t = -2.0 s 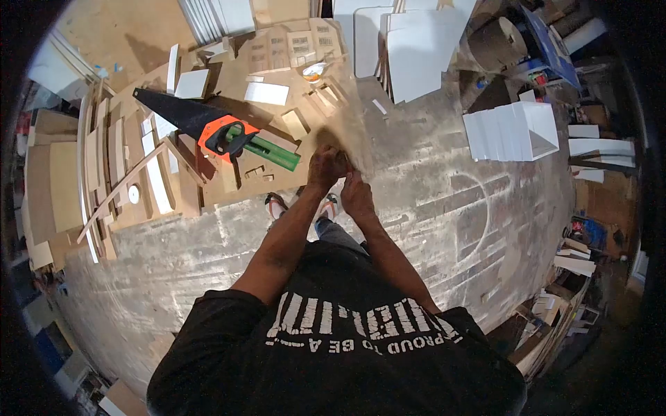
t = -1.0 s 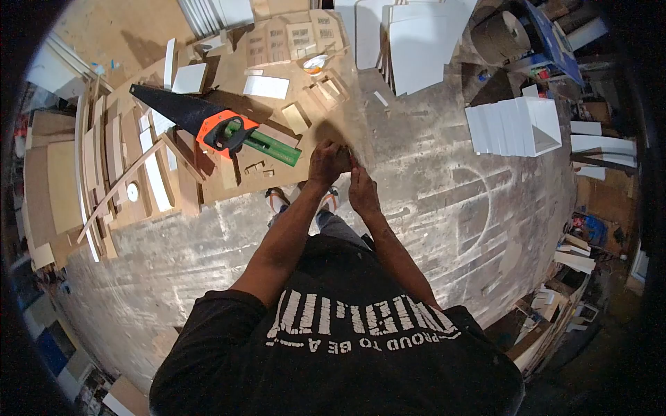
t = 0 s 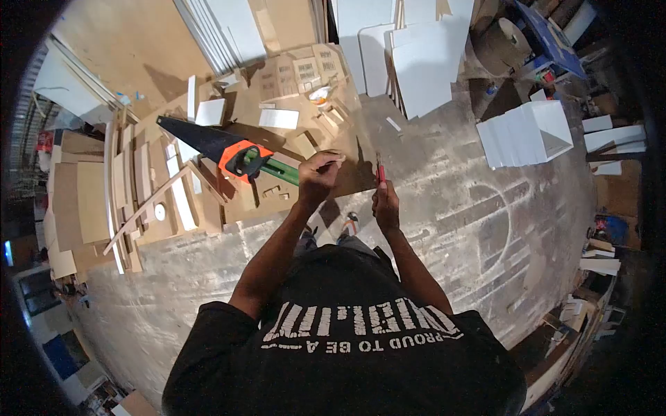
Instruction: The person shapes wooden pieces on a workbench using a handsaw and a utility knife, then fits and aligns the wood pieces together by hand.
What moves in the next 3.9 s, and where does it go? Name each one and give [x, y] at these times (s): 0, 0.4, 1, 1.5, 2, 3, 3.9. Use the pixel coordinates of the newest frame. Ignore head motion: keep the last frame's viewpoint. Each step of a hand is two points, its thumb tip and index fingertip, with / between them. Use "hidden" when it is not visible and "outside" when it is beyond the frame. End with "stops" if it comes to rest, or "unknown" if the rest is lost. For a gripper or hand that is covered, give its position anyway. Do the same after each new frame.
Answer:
red utility knife: [381, 173] [372, 171] [381, 185] [351, 185] [291, 144] [280, 122] [280, 122]
handsaw with orange handle: [216, 145] [216, 145] [216, 145] [216, 145] [216, 145] [216, 145] [162, 154]
small carved wooden piece: [339, 160] [339, 163] [349, 186] [285, 226] [232, 206] [249, 227] [196, 231]
left hand: [337, 163]/[339, 159] [338, 173]/[338, 171] [347, 191]/[346, 189] [291, 234]/[289, 226] [231, 205]/[235, 202] [253, 228]/[246, 223] [197, 235]/[197, 231]
right hand: [382, 182]/[374, 186] [378, 183]/[367, 187] [381, 199]/[373, 198] [351, 195]/[355, 197] [295, 152]/[296, 140] [272, 170]/[270, 153] [184, 167]/[188, 173]

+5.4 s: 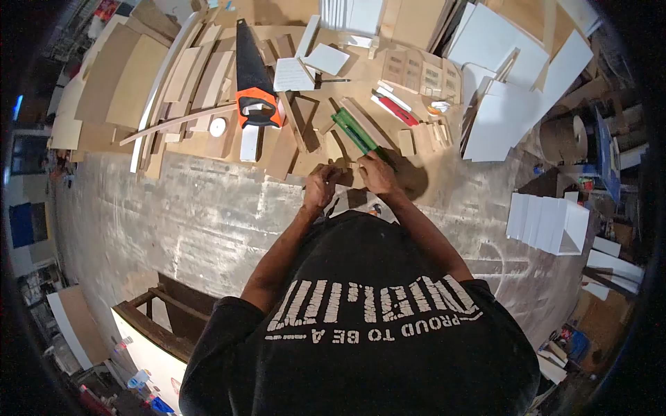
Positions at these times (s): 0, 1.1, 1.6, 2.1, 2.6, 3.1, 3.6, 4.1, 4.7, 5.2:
left hand: [337, 175]/[337, 171] [333, 177]/[336, 161] [333, 175]/[334, 161] [334, 175]/[332, 159] [337, 199]/[335, 214] [501, 394]/[502, 404] [378, 224]/[373, 229] [308, 211]/[308, 217] [294, 188]/[297, 185] [170, 320]/[194, 356]
right hand: [361, 171]/[361, 163] [346, 174]/[342, 170] [346, 174]/[343, 169] [345, 176]/[341, 163] [398, 173]/[401, 163] [416, 205]/[417, 198] [426, 200]/[428, 199] [398, 184]/[401, 190] [395, 196]/[396, 193] [411, 181]/[410, 177]

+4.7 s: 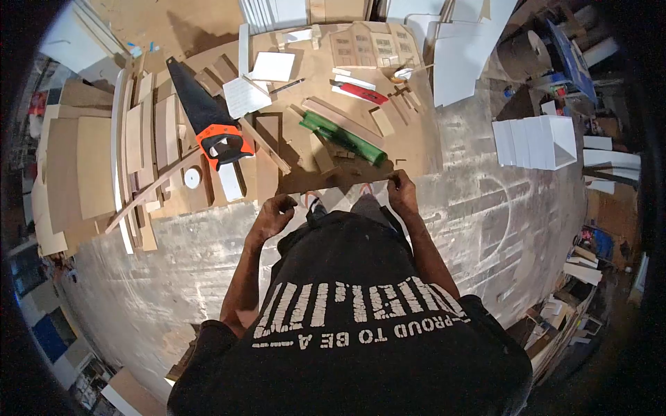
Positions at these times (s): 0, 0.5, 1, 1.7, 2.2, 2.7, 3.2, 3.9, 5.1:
pale rectangular wooden block: [382, 123] [382, 123] [382, 123] [382, 123] [382, 123] [382, 123] [382, 123] [381, 121] [321, 148]
left hand: [292, 210]/[294, 205] outside outside [286, 222]/[288, 223] [300, 221]/[298, 221] [291, 220]/[290, 220] [301, 198]/[299, 200] [321, 209]/[319, 210] [297, 218]/[295, 218]
right hand: [390, 180]/[391, 176] [400, 159]/[398, 155] [388, 150]/[385, 148] [356, 147]/[350, 143] [352, 154]/[348, 147] [369, 143]/[372, 139] [400, 146]/[400, 133] [390, 132]/[392, 120] [321, 140]/[329, 144]

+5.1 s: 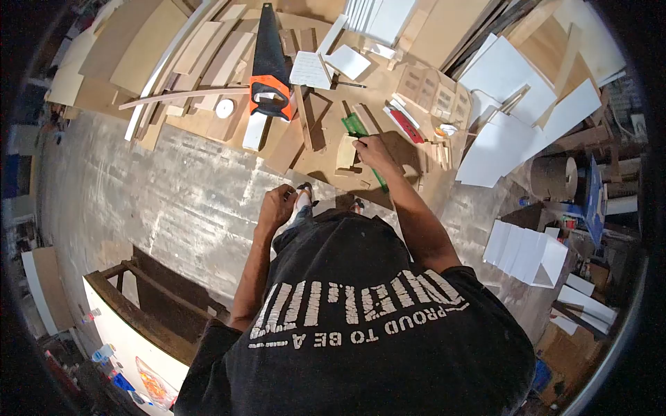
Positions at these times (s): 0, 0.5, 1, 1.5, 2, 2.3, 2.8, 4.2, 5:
pale rectangular wooden block: [347, 151] [347, 154] [352, 148] [384, 166] [385, 168] [385, 167] [385, 166] [384, 160] hidden
left hand: [295, 194]/[293, 194] [300, 183]/[298, 180] [340, 179]/[333, 164] [328, 171]/[325, 158] [338, 177]/[317, 155] [327, 174]/[314, 155] [336, 180]/[320, 156] [316, 177]/[309, 160] [314, 141]/[317, 132]
right hand: [352, 143]/[357, 150] [352, 145]/[357, 151] [361, 142]/[363, 149] [392, 160]/[393, 160] [395, 167]/[400, 159] [400, 165]/[401, 156] [396, 170]/[401, 161] [377, 163]/[392, 155] [391, 131]/[396, 121]

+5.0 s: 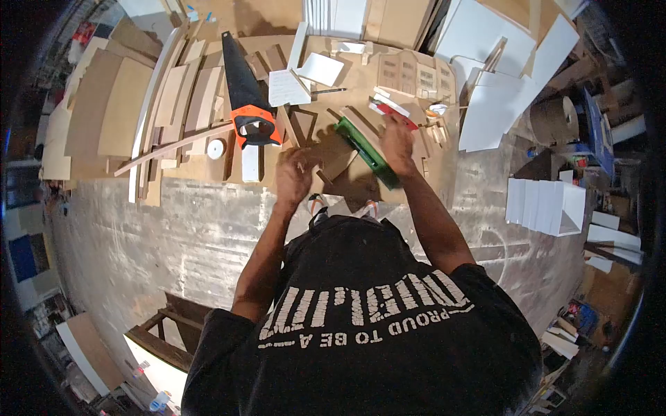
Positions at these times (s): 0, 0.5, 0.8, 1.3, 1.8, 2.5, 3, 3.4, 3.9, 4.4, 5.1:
red utility knife: [395, 114] [395, 114] [395, 114] [395, 114] [395, 114] [405, 119] [406, 208] [397, 207] [390, 208] [388, 208] [426, 211]
small carved wooden piece: hidden hidden hidden hidden [400, 164] [370, 176] [388, 192] [390, 195] [386, 200] [383, 197] [416, 221]
left hand: [309, 161]/[310, 152] [177, 334]/[203, 338] [225, 404]/outside [376, 187]/[373, 196] [401, 162]/[397, 156] [368, 180]/[362, 171] [383, 197]/[387, 187] [383, 196]/[387, 188] [383, 200]/[386, 197] [384, 198]/[386, 192] [413, 220]/[417, 207]
right hand: [382, 128]/[384, 116] [350, 115]/[349, 105] [443, 163]/[444, 162] [423, 172]/[426, 166] [407, 175]/[404, 170] [408, 130]/[410, 126] [408, 217]/[401, 216] [396, 216]/[392, 215] [389, 225]/[391, 215] [386, 224]/[387, 214] [417, 223]/[414, 225]

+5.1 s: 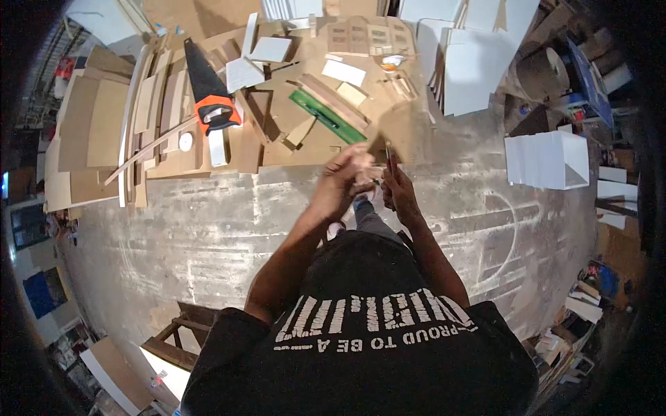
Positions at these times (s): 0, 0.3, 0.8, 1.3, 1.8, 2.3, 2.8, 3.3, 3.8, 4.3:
red utility knife: [391, 161] [394, 143] [399, 139] [397, 151] [394, 161] [394, 151] [394, 152] [400, 150] [387, 160] [394, 150]
small carved wooden piece: [366, 162] [364, 160] [370, 162] [367, 152] [378, 147] [376, 146] [381, 147] [380, 144] [378, 142] [378, 138]
left hand: [360, 161]/[366, 148] [356, 156]/[363, 151] [364, 175]/[363, 166] [363, 158]/[366, 148] [379, 148]/[378, 140] [376, 144]/[375, 144] [383, 145]/[384, 144] [379, 144]/[379, 147] [376, 142]/[376, 143] [379, 135]/[379, 138]
right hand: [384, 175]/[382, 179] [374, 161]/[373, 151] [379, 161]/[376, 155] [389, 164]/[386, 164] [386, 168]/[382, 167] [387, 169]/[387, 155] [383, 164]/[383, 166] [386, 162]/[386, 164] [375, 178]/[379, 166] [383, 164]/[381, 154]

